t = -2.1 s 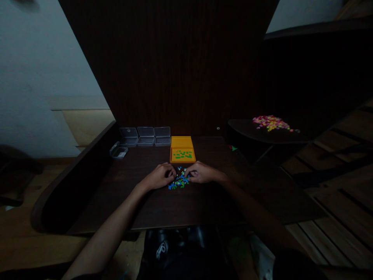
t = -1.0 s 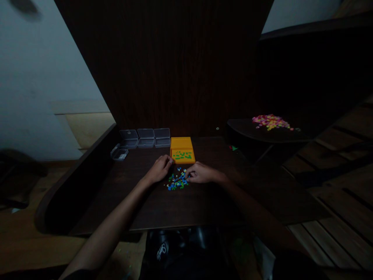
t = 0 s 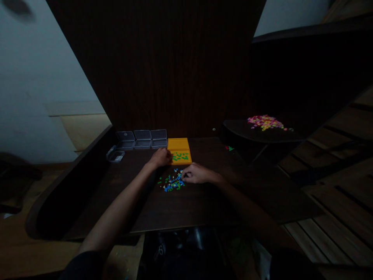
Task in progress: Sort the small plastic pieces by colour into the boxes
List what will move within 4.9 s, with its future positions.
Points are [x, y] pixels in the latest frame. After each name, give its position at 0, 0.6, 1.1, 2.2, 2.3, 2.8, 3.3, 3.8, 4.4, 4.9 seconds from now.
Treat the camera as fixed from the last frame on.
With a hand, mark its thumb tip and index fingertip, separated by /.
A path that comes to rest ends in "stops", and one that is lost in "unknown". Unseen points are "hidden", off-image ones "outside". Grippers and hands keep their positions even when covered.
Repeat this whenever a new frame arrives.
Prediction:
small green plastic piece: [182, 177] [183, 173] [183, 168] [180, 164] [180, 163] [180, 163] [184, 160] [183, 158] hidden hidden
left hand: [171, 157]/[171, 161] [180, 172]/[182, 173] [184, 170]/[183, 166] [179, 164]/[177, 160] [179, 165]/[177, 160] [180, 164]/[178, 159] [174, 161]/[174, 158] [172, 161]/[172, 162] [170, 159]/[171, 158] [171, 160]/[168, 159]
right hand: [185, 180]/[182, 181] [185, 177]/[184, 176] [182, 170]/[182, 169] [183, 166]/[181, 166] [183, 165]/[182, 167] [181, 164]/[181, 165] [185, 161]/[184, 163] [184, 159]/[183, 161] [178, 156]/[175, 155] [172, 159]/[171, 160]

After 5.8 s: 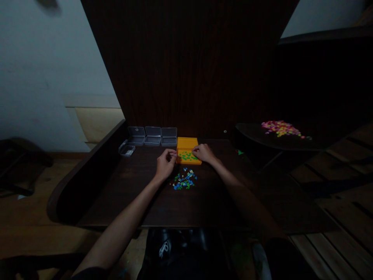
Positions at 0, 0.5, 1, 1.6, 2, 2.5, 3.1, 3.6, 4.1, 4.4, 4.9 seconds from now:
left hand: [176, 155]/[176, 154] [176, 156]/[176, 155] [178, 172]/[183, 171] [174, 171]/[181, 171] [184, 173]/[189, 172] [186, 175]/[190, 174] [186, 175]/[189, 176] [184, 174]/[188, 175] [184, 174]/[187, 175] [182, 175]/[187, 174] [184, 176]/[186, 178]
right hand: [194, 152]/[192, 152] [196, 156]/[193, 156] [195, 181]/[193, 179] [199, 181]/[195, 179] [198, 180]/[196, 181] [192, 176]/[190, 177] [192, 174]/[191, 175] [193, 175]/[191, 176] [195, 177]/[192, 177] stops

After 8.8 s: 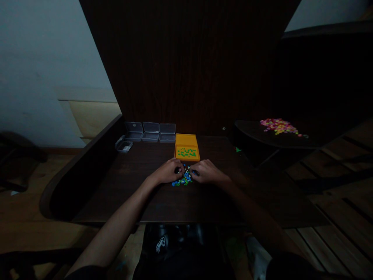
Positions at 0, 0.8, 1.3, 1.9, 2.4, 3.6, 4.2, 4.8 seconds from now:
small green plastic piece: hidden hidden hidden [183, 170] [180, 156] [181, 152] hidden hidden
small green plastic piece: hidden hidden hidden [190, 170] [190, 167] [194, 155] hidden hidden
left hand: [180, 172]/[184, 175] [181, 172]/[183, 175] [182, 172]/[184, 175] [182, 170]/[184, 172] [180, 156]/[180, 158] [178, 151]/[180, 153] [171, 146]/[171, 154] [171, 164]/[175, 165]
right hand: [193, 174]/[194, 176] [192, 174]/[191, 174] [191, 174]/[191, 175] [190, 172]/[189, 174] [193, 170]/[190, 170] [196, 157]/[194, 157] [198, 159]/[193, 159] [193, 169]/[186, 167]

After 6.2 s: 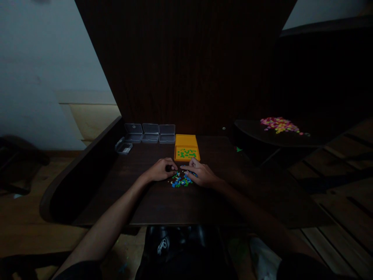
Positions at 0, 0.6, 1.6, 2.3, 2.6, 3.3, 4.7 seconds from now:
small green plastic piece: hidden hidden [178, 172] [177, 158] [178, 155] hidden hidden
small green plastic piece: hidden hidden hidden hidden hidden [188, 181] [200, 156]
left hand: [175, 173]/[177, 172] [176, 172]/[180, 170] [178, 172]/[178, 173] [177, 156]/[177, 157] [178, 155]/[178, 157] [178, 165]/[181, 165] [182, 181]/[185, 182]
right hand: [186, 174]/[181, 168] [182, 180]/[178, 174] [189, 184]/[186, 181] [190, 183]/[189, 183] [190, 183]/[189, 184] [190, 182]/[188, 183] [200, 157]/[199, 156]

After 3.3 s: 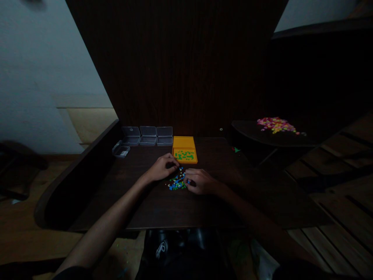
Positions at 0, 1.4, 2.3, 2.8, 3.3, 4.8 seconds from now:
small green plastic piece: [185, 183] [198, 157] [193, 153] hidden hidden hidden
left hand: [176, 167]/[179, 167] [180, 183]/[183, 184] [180, 184]/[183, 185] [178, 183]/[182, 185] [179, 184]/[183, 186] [182, 189]/[186, 188]
right hand: [187, 185]/[186, 185] [198, 158]/[197, 158] [195, 156]/[192, 153] [197, 157]/[195, 156] [190, 163]/[194, 159] [192, 186]/[190, 188]

